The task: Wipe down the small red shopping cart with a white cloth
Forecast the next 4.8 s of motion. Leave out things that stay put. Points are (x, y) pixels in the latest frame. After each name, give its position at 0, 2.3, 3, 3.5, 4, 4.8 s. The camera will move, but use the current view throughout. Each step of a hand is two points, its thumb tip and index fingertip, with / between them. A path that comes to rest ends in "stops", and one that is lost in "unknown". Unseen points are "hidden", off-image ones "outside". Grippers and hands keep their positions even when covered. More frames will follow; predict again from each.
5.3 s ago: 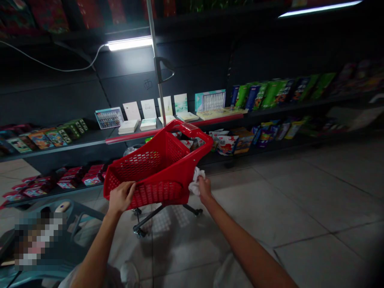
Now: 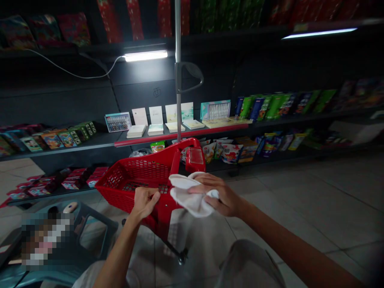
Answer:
small red shopping cart: (151, 180) (154, 185) (134, 180) (141, 179) (149, 183) (165, 177)
white cloth: (191, 194) (182, 161) (140, 183) (145, 183) (168, 179) (206, 176)
left hand: (159, 193)/(149, 203) (133, 184)/(133, 185) (151, 202)/(152, 201) (155, 197)/(156, 188) (146, 194)/(145, 190) (153, 183)/(155, 178)
right hand: (203, 196)/(189, 191) (192, 161)/(182, 159) (141, 195)/(140, 194) (151, 193)/(146, 190) (174, 184)/(166, 179) (209, 173)/(212, 168)

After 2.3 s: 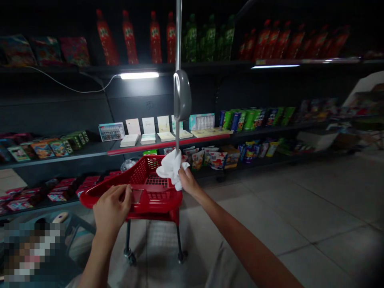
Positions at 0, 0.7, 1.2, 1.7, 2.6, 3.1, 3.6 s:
small red shopping cart: (147, 188) (131, 183) (136, 184) (143, 187) (157, 182) (162, 176) (163, 174)
white cloth: (171, 167) (135, 188) (140, 188) (160, 185) (194, 182) (177, 182) hidden
left hand: (129, 188)/(129, 189) (145, 202)/(145, 201) (148, 199)/(149, 191) (140, 196)/(140, 193) (146, 188)/(148, 183) (152, 182)/(156, 175) (163, 180)/(161, 177)
right hand: (178, 167)/(171, 166) (136, 199)/(134, 198) (144, 197)/(140, 194) (165, 189)/(158, 184) (197, 179)/(199, 174) (171, 188)/(178, 178) (152, 197)/(153, 184)

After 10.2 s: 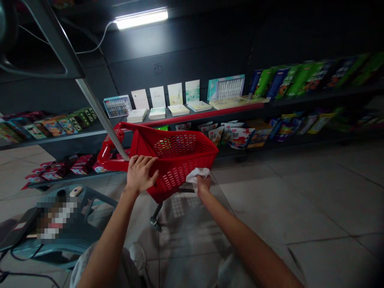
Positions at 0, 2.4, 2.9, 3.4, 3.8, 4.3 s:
small red shopping cart: (167, 160) (155, 164) (158, 165) (162, 167) (167, 168) (170, 174)
white cloth: (197, 175) (212, 162) (209, 155) (198, 180) (189, 201) (167, 214)
left hand: (158, 169)/(159, 159) (156, 172)/(151, 162) unknown
right hand: (196, 175)/(201, 171) (209, 167)/(209, 163) (210, 164)/(207, 159) unknown

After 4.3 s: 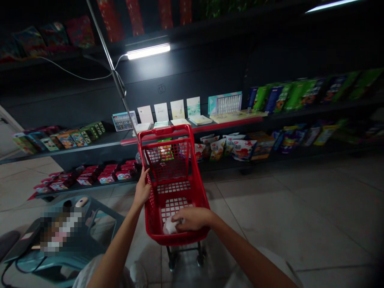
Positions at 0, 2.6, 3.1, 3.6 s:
white cloth: (170, 226) (161, 219) (161, 223) (163, 173)
right hand: (179, 230)/(175, 229) (156, 212)/(154, 212) (151, 212)/(152, 209) (162, 174)/(159, 170)

